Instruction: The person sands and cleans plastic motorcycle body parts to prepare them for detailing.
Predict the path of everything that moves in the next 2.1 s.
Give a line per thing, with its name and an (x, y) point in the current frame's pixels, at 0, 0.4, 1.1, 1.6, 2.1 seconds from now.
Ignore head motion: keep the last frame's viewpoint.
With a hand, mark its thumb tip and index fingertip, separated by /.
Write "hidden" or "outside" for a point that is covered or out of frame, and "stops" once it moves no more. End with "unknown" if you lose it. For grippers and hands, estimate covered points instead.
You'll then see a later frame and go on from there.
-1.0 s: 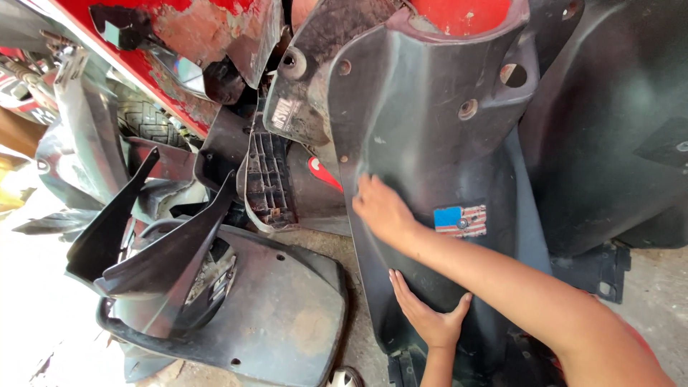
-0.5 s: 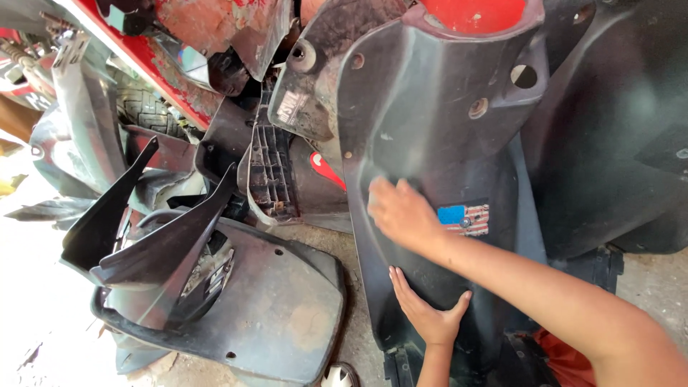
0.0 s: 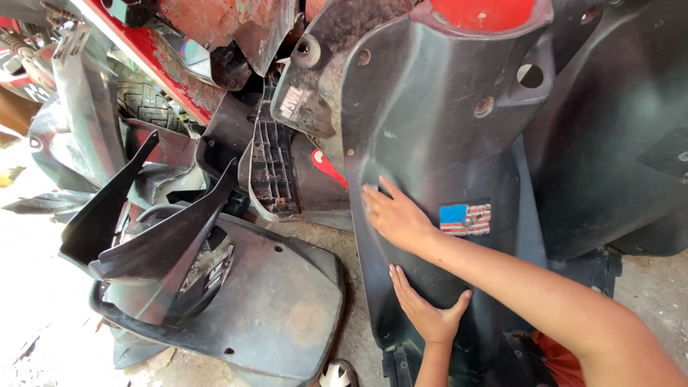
small piece of sandpaper: (371, 202) (378, 238) (385, 175) (393, 189) (402, 232)
right hand: (385, 227)/(374, 211) (392, 262)/(384, 250) (384, 200)/(379, 189) (403, 216)/(391, 196) (414, 256)/(402, 243)

